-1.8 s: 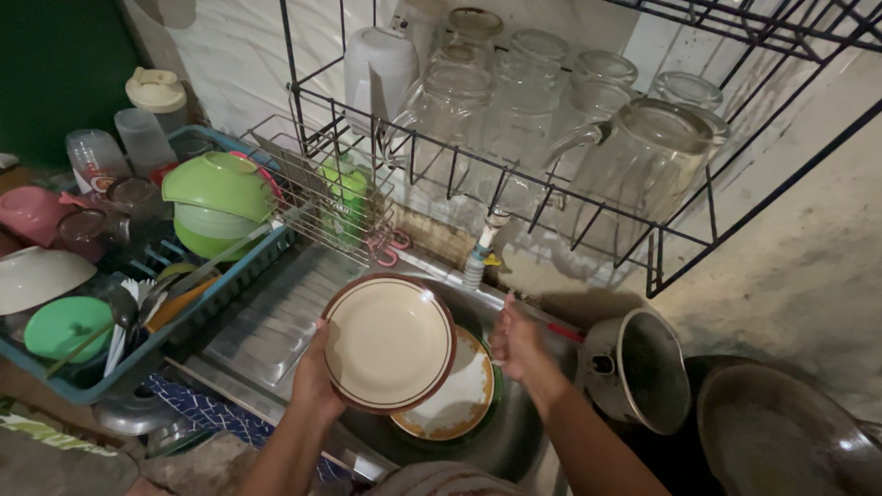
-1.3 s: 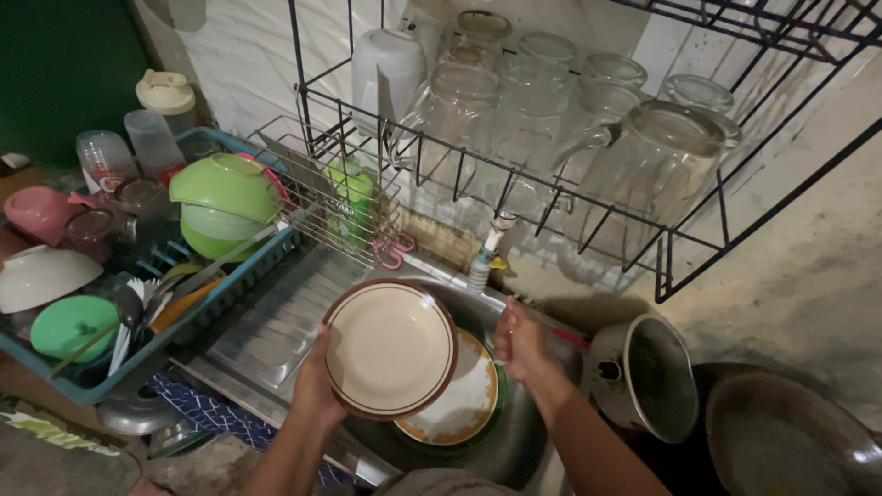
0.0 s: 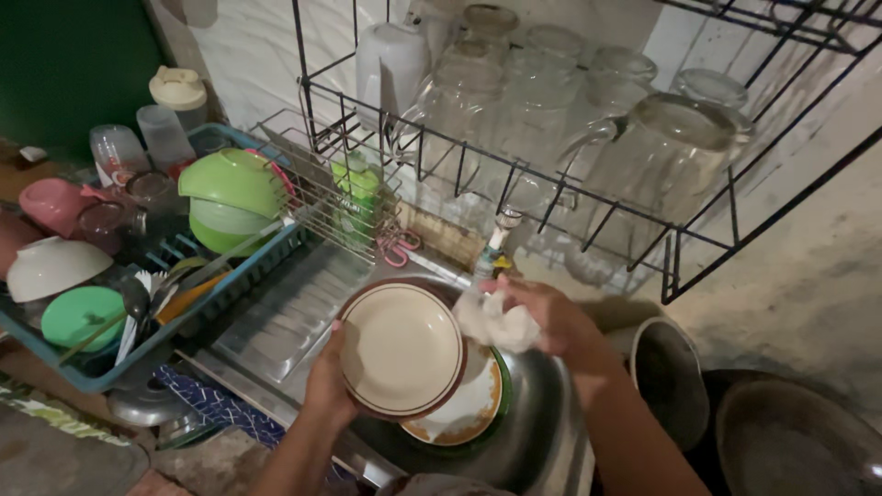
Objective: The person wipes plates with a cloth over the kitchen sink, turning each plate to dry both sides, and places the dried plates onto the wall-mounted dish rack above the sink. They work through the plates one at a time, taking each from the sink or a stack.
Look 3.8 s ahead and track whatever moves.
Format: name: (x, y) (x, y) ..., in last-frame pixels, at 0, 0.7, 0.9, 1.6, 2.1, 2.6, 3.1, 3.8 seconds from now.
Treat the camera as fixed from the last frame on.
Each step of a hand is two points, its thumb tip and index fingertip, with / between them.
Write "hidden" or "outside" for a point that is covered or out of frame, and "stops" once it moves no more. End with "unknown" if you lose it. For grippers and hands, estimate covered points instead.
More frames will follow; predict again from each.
cream plate with brown rim: (400, 349) (403, 347) (391, 335) (421, 332) (390, 334) (395, 322) (419, 323) (433, 358)
white cloth: (496, 321) (482, 379) (432, 364) (372, 383) (403, 316) (476, 352) (493, 305) hidden
left hand: (338, 321)/(367, 319) (345, 319)/(377, 317) (352, 321)/(382, 324) (351, 319)/(378, 320) (337, 314)/(361, 310) (321, 317)/(355, 310) (391, 329)/(377, 297) (410, 315)/(414, 318)
right hand: (507, 313)/(492, 266) (480, 254)/(499, 229) (437, 202)/(465, 182) (378, 401)/(379, 341) (412, 316)/(417, 268) (485, 358)/(489, 329) (478, 358)/(492, 323) (449, 330)/(418, 331)

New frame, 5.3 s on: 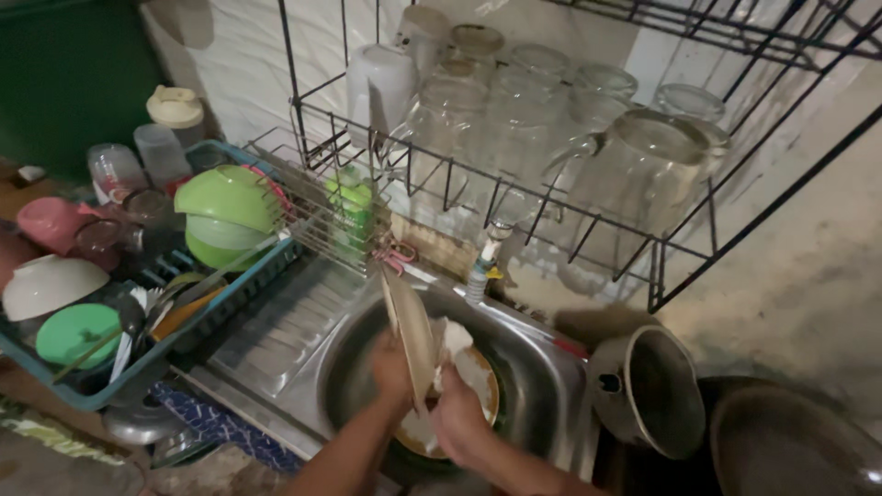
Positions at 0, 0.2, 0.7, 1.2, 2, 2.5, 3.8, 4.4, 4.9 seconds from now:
cream plate with brown rim: (411, 338) (401, 321) (404, 349) (417, 348) (399, 348) (412, 335) (403, 308) (390, 334) (378, 328)
white cloth: (451, 342) (448, 344) (442, 284) (463, 370) (472, 325) (450, 333) (418, 356) (413, 300) (434, 319)
left hand: (406, 327)/(405, 322) (391, 306)/(384, 308) (426, 341)/(435, 340) (433, 337)/(412, 318) (422, 333)/(411, 318) (425, 316)/(416, 306) (440, 311)/(441, 310) (424, 316)/(427, 317) (422, 305)/(423, 309)
right hand: (450, 367)/(424, 365) (428, 381)/(421, 370) (446, 309)/(434, 331) (459, 342)/(432, 344) (477, 316)/(446, 323) (434, 336)/(443, 325) (399, 378)/(418, 335) (413, 272)/(412, 273) (436, 329)/(417, 333)

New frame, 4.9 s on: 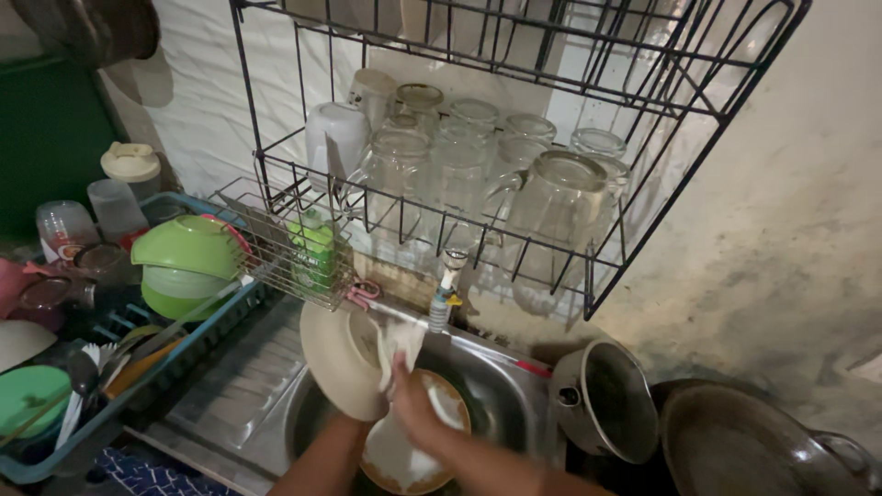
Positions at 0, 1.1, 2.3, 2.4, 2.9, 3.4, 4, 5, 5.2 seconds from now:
cream plate with brown rim: (345, 358) (374, 358) (394, 411) (412, 391) (382, 374) (386, 371) (406, 391) (438, 406) (437, 402)
white cloth: (400, 344) (402, 336) (379, 341) (355, 348) (421, 438) (361, 374) (388, 356) (435, 292) (381, 321)
left hand: (386, 331)/(389, 336) (383, 330)/(385, 341) (329, 353)/(360, 356) (330, 350)/(365, 360) (306, 361)/(339, 364) (310, 342)/(343, 361) (329, 354)/(366, 363) (380, 371)/(391, 369) (373, 368)/(396, 371)
right hand: (402, 353)/(384, 361) (397, 350)/(378, 356) (386, 377)/(380, 319) (345, 381)/(339, 329) (438, 445)/(429, 434) (350, 429)/(350, 400) (378, 397)/(367, 335) (442, 310)/(448, 265) (371, 356)/(381, 295)

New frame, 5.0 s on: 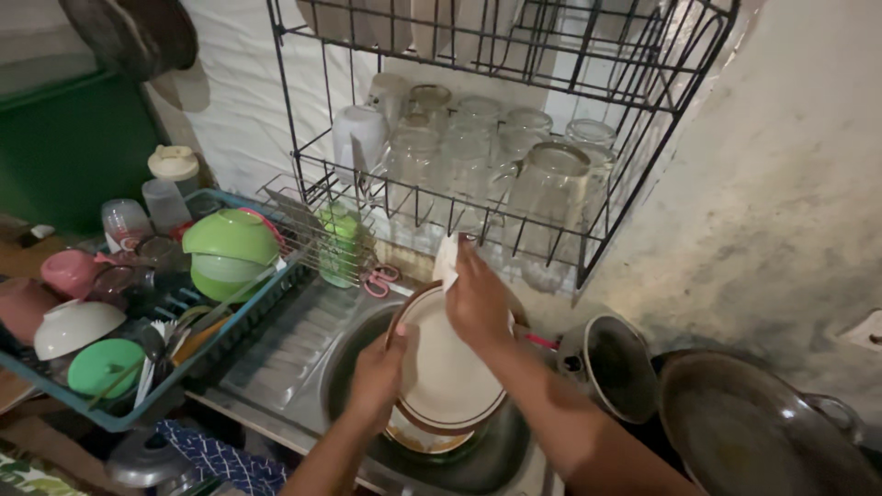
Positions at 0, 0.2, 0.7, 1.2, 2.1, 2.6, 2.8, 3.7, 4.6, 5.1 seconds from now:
cream plate with brown rim: (452, 358) (451, 354) (429, 340) (433, 324) (423, 337) (450, 330) (430, 343) (420, 332) (419, 342) (411, 332)
white cloth: (448, 262) (405, 283) (464, 280) (458, 344) (468, 335) (409, 339) (433, 307) (482, 375) (392, 382) (447, 316)
left hand: (403, 328)/(412, 330) (398, 324)/(416, 330) (378, 327)/(392, 329) (370, 326)/(397, 328) (368, 322)/(392, 321) (384, 311)/(412, 317) (373, 311)/(397, 315) (356, 322)/(385, 316) (351, 328)/(390, 327) (349, 315)/(387, 313)
right hand: (454, 277)/(459, 239) (398, 311)/(405, 261) (473, 306)/(477, 265) (424, 392)/(405, 353) (427, 367)/(444, 314) (409, 349)/(403, 300) (419, 327)/(427, 277) (485, 358)/(468, 357) (394, 435)/(381, 390) (449, 353)/(437, 315)

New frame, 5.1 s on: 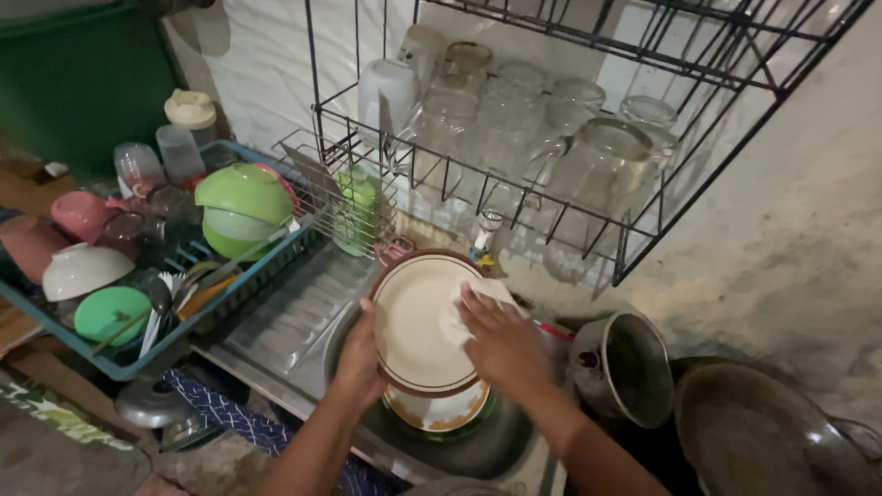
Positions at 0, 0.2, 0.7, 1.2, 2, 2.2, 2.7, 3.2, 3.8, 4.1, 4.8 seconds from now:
cream plate with brown rim: (431, 324) (430, 325) (432, 330) (446, 327) (439, 367) (441, 339) (443, 329) (428, 314) (436, 336) (431, 333) (436, 328)
white cloth: (471, 310) (460, 311) (480, 342) (441, 364) (487, 336) (480, 297) (474, 268) (465, 356) (487, 309) (465, 379) (454, 270)
left hand: (368, 302)/(407, 301) (370, 303)/(408, 301) (363, 306)/(401, 303) (378, 305)/(413, 307) (407, 325)/(417, 319) (417, 311)/(420, 304) (421, 305)/(416, 322) (412, 305)/(401, 311) (444, 348)/(452, 344) (454, 355)/(461, 357) (456, 353)/(466, 369)
right hand: (470, 349)/(461, 309) (425, 346)/(410, 298) (471, 373)/(453, 344) (430, 396)/(400, 345) (481, 295)/(462, 297) (490, 277)/(461, 290) (464, 310)/(434, 304) (472, 346)/(441, 329) (484, 306)/(442, 311) (471, 365)/(443, 357) (451, 277)/(456, 291)

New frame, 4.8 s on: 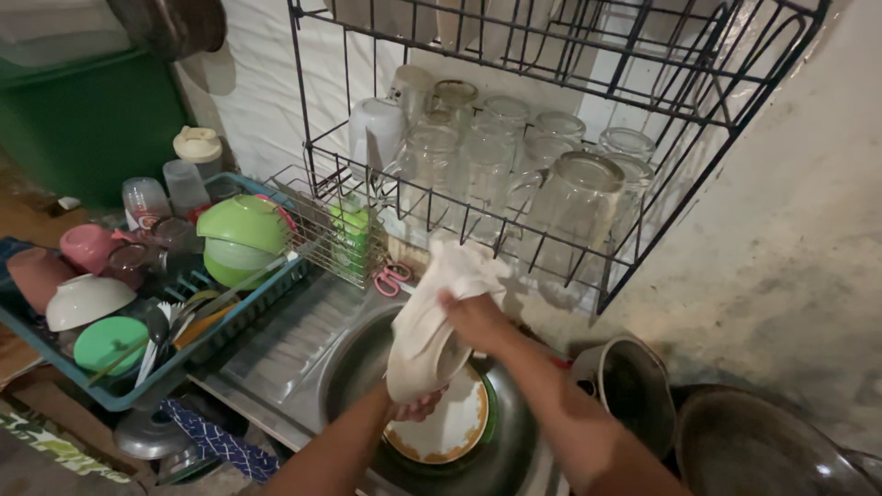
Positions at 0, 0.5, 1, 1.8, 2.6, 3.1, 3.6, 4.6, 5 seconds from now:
cream plate with brown rim: (427, 347) (425, 350) (433, 334) (403, 337) (417, 351) (403, 347) (421, 355) (413, 351) (406, 378)
white cloth: (444, 289) (475, 330) (438, 391) (450, 370) (446, 324) (433, 392) (450, 323) (499, 407) (454, 344)
left hand: (447, 372)/(457, 388) (443, 375)/(453, 399) (450, 366)/(460, 393) (432, 353)/(444, 381) (435, 372)/(449, 399) (438, 356)/(454, 380) (438, 362)/(453, 384) (355, 340)/(375, 345) (353, 350)/(372, 362)
right hand: (440, 296)/(446, 310) (465, 366)/(454, 373) (427, 457)/(414, 401) (430, 409)/(419, 395) (460, 321)/(445, 327) (392, 474)/(397, 415) (450, 326)/(445, 309) (529, 338)/(529, 344) (495, 353)/(471, 339)

